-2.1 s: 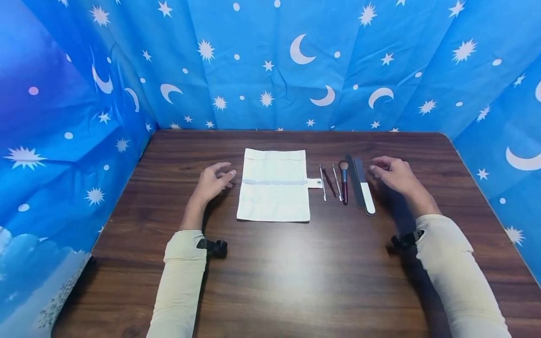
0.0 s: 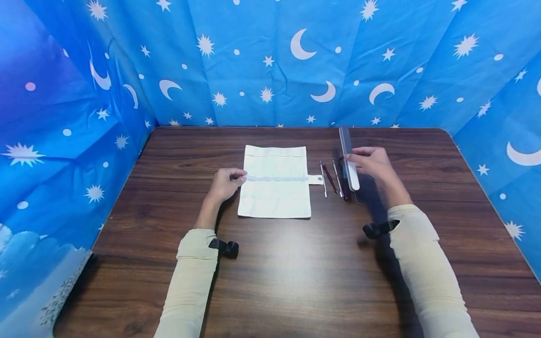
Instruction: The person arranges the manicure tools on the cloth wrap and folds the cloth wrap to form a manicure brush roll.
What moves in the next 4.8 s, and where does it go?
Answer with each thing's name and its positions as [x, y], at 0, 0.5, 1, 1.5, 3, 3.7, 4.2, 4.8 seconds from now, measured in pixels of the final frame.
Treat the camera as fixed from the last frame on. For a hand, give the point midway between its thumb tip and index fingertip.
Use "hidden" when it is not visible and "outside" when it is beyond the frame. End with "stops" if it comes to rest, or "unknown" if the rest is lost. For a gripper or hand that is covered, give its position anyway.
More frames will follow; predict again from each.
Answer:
grey and white nail buffer: [349, 158] [317, 157] [295, 154] [278, 153] [261, 154] stops
right hand: [351, 154] [318, 152] [299, 151] [283, 152] [265, 155] [263, 157] [264, 154] [265, 151]

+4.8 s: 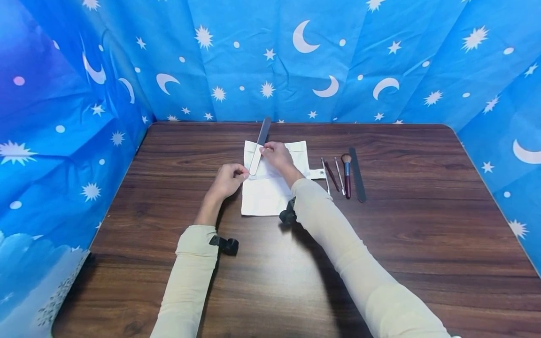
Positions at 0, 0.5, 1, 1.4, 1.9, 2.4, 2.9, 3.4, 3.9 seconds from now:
grey and white nail buffer: [260, 147] [255, 157] [257, 158] [257, 158] [255, 170] [254, 176] [255, 176] stops
left hand: [252, 174] [252, 172] [253, 171] [253, 172] [253, 171] [252, 171] [253, 170] [264, 173] [269, 175]
right hand: [266, 148] [261, 159] [264, 141] [266, 142] [262, 156] [262, 164] [265, 162] [268, 154] [270, 151]

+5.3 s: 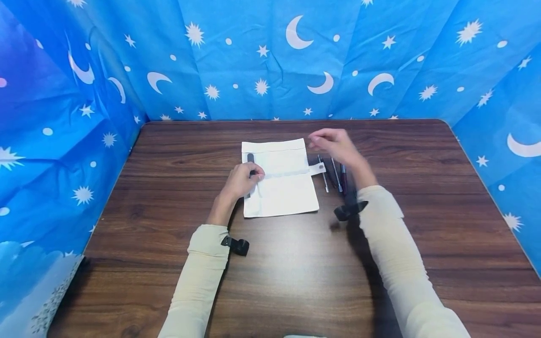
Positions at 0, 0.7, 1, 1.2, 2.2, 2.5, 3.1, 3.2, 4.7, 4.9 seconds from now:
black nail file: hidden [354, 171] [354, 170] [354, 169] [355, 156] [346, 146] [309, 140] [303, 140] [262, 167] [262, 166]
right hand: [315, 139] [358, 162] [357, 167] [357, 164] [356, 145] [347, 139] [315, 136] [308, 136] [268, 157] [269, 148]

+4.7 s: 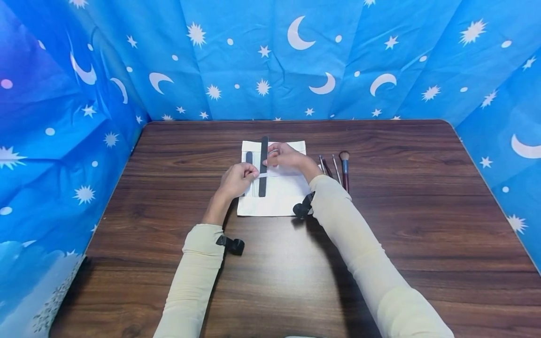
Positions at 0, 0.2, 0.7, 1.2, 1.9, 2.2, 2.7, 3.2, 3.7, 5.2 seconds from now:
left hand: [261, 173] [262, 173] [261, 174] [261, 174] [261, 174] [261, 174] [264, 173] [273, 174] stops
right hand: [269, 157] [270, 149] [272, 144] [271, 152] [271, 159] [270, 159] [270, 160] [271, 159] [277, 152] [349, 169]

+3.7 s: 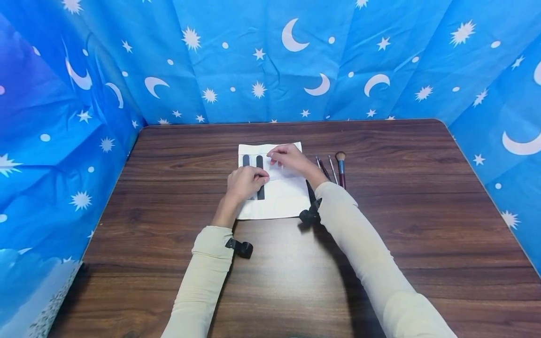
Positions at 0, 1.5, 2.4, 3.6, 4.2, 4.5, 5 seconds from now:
red-handled brush: [341, 174] [342, 173] [341, 166] [293, 148] [278, 153] [276, 155] [274, 158]
right hand: [274, 154] [346, 169] [345, 160] [296, 140] [284, 146] [281, 150] [280, 148]

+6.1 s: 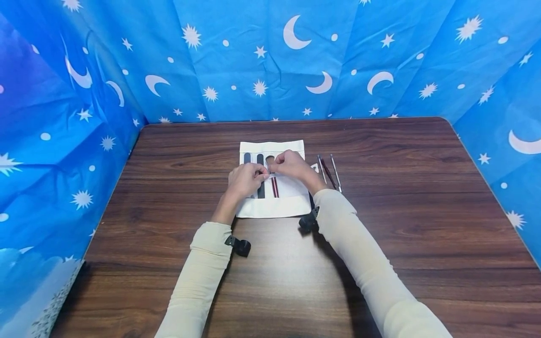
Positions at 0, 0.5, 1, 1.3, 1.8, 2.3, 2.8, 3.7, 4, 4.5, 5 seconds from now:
metal cuticle pusher: [336, 173] [336, 173] [336, 173] [336, 173] [336, 173] [336, 173] [336, 172] [340, 173] [340, 170] [340, 164] [321, 147]
left hand: [272, 175] [272, 176] [273, 176] [277, 173] [286, 175] stops
right hand: [276, 170] [277, 174] [284, 167] [299, 160] [336, 150] [342, 159] [339, 166] [341, 165] [341, 164] [339, 157] [321, 140]

